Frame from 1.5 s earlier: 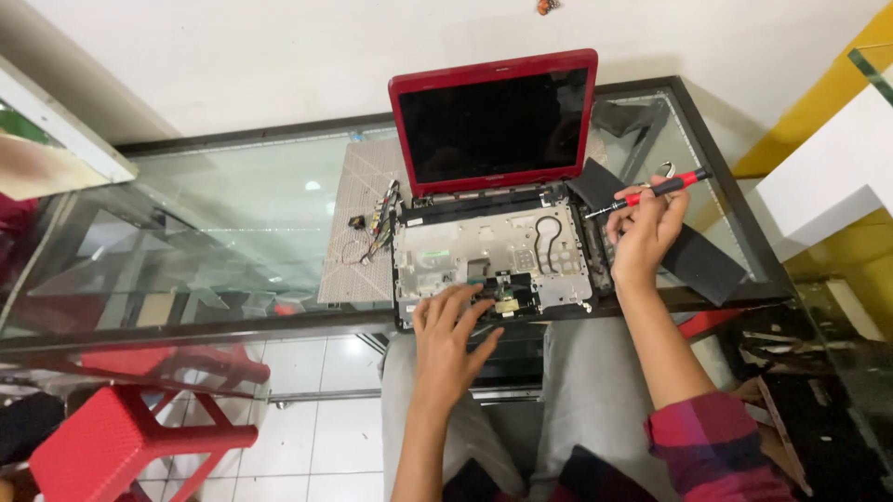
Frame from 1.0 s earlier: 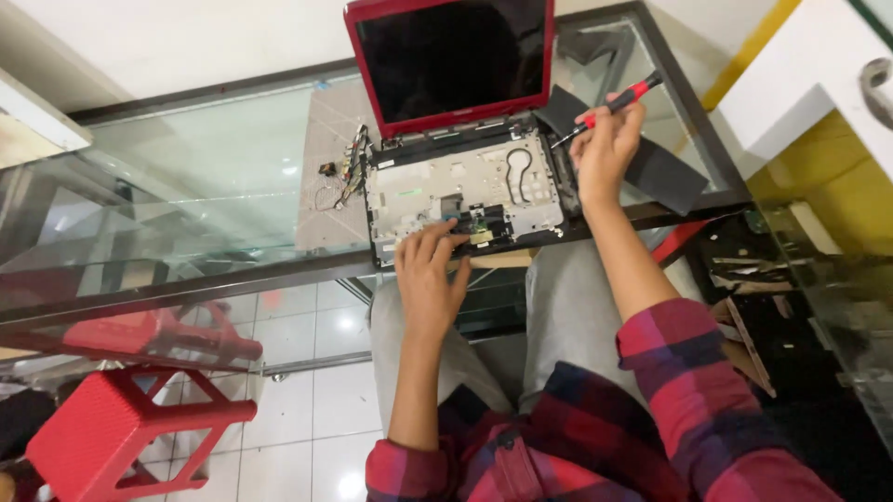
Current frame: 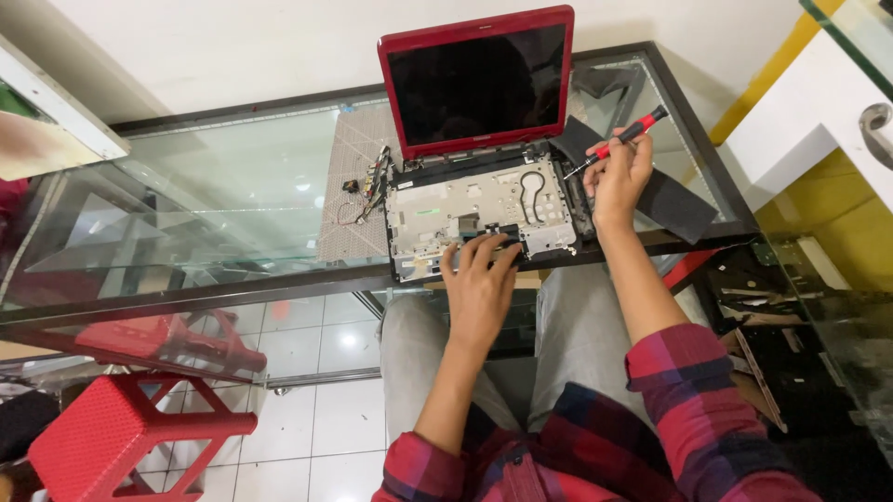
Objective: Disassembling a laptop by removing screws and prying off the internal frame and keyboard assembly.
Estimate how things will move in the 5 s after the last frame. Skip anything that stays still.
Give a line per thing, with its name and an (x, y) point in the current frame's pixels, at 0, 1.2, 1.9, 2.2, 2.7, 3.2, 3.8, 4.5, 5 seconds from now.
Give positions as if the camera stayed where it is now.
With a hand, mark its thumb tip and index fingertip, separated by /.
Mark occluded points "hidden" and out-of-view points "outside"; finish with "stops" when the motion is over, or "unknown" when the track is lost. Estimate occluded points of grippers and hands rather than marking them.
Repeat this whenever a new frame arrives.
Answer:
silver laptop keyboard assembly: (479, 218) (244, 227) (281, 170) (299, 154) (310, 176) (284, 202) (301, 216) (295, 210) (284, 205)
left hand: (511, 268)/(517, 250) (229, 294)/(241, 281) (250, 237)/(261, 228) (278, 203)/(283, 196) (290, 200)/(297, 200) (270, 237)/(287, 237) (288, 250)/(336, 237) (339, 255)/(316, 238) (322, 239)/(309, 239)
right hand: (616, 141)/(618, 135) (632, 139)/(635, 132) (607, 138)/(617, 135) (609, 140)/(615, 138) (608, 140)/(614, 137) (607, 140)/(612, 138) (604, 141)/(609, 139) stops

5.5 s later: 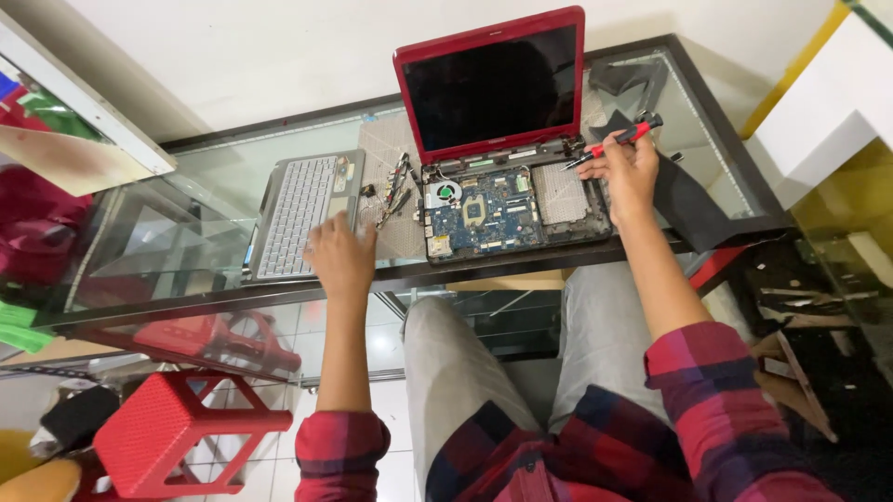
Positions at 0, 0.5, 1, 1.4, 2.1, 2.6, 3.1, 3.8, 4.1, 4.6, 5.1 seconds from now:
left hand: (370, 226)/(347, 218) (372, 208)/(370, 206) (376, 202)/(369, 187) (396, 218)/(395, 198) (512, 265)/(499, 217) (492, 262)/(488, 235) (496, 258)/(491, 235) (482, 206)/(494, 217) (567, 224)/(569, 208) (574, 218)/(573, 210) (401, 206)/(411, 196)

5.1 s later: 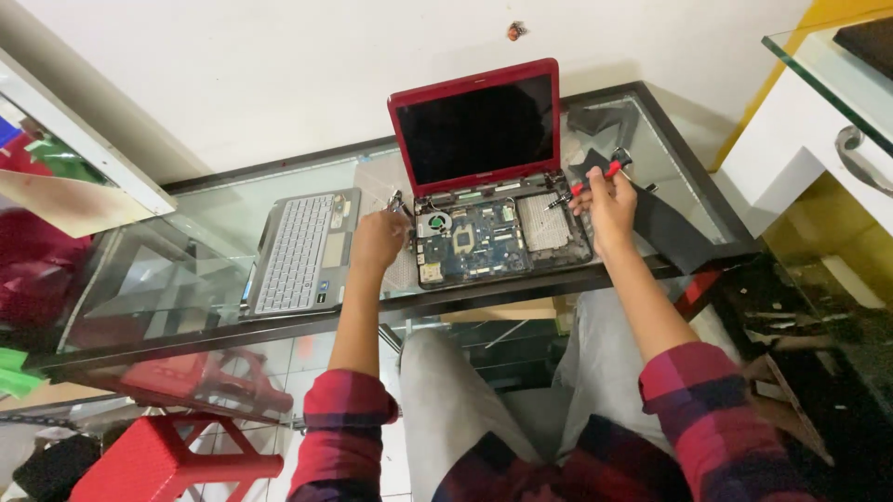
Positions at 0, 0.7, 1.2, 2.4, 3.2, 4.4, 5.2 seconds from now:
red and black screwdriver: (593, 179) (591, 180) (606, 169) (575, 203) stops
small black cable component: hidden (369, 240) (468, 249) (491, 223) (486, 230) (485, 235) (481, 241)
left hand: (398, 236)/(407, 227) (400, 247)/(380, 219) (468, 267)/(467, 249) (485, 221)/(489, 224) (475, 241)/(477, 231) (475, 243)/(469, 228) (483, 245)/(473, 233)
right hand: (596, 171)/(590, 175) (594, 173)/(591, 175) (611, 172)/(622, 177) (496, 231)/(496, 214) (498, 235)/(497, 217) (496, 240)/(493, 225) (486, 251)/(482, 234)

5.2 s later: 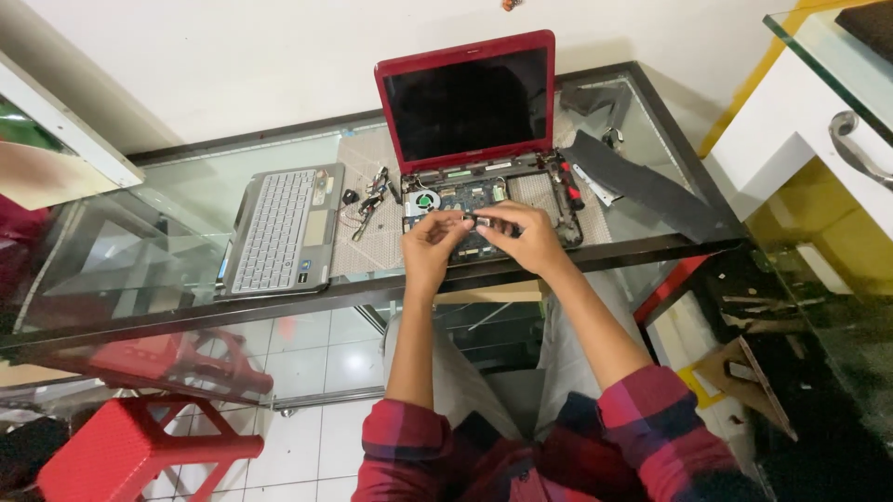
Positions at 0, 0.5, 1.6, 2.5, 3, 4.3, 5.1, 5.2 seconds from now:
right hand: (478, 230)/(475, 212) (482, 224)/(480, 208) (486, 217)/(483, 204) (485, 220)/(481, 206) (483, 225)/(481, 210) (487, 220)/(489, 199) (491, 212)/(492, 201) (493, 211)/(491, 201)

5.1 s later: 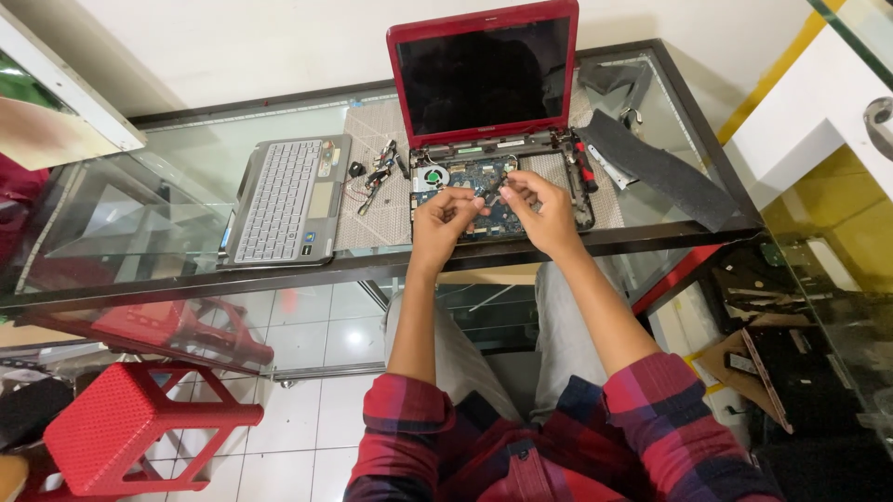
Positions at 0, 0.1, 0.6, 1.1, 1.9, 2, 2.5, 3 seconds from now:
small black cable component: (493, 192) (495, 193) (490, 194) (488, 191) (488, 192) (488, 191) (485, 189) (505, 175)
left hand: (484, 202)/(482, 197) (488, 206)/(482, 198) (492, 210)/(483, 190) (486, 207)/(480, 188) (491, 210)/(482, 193) (491, 209)/(483, 191) (489, 205)/(483, 189) (387, 183)/(376, 167)
right hand: (501, 190)/(502, 179) (503, 189)/(501, 178) (499, 209)/(496, 167) (497, 202)/(492, 170) (495, 204)/(490, 185) (496, 204)/(491, 184) (493, 204)/(491, 186) (499, 194)/(501, 178)

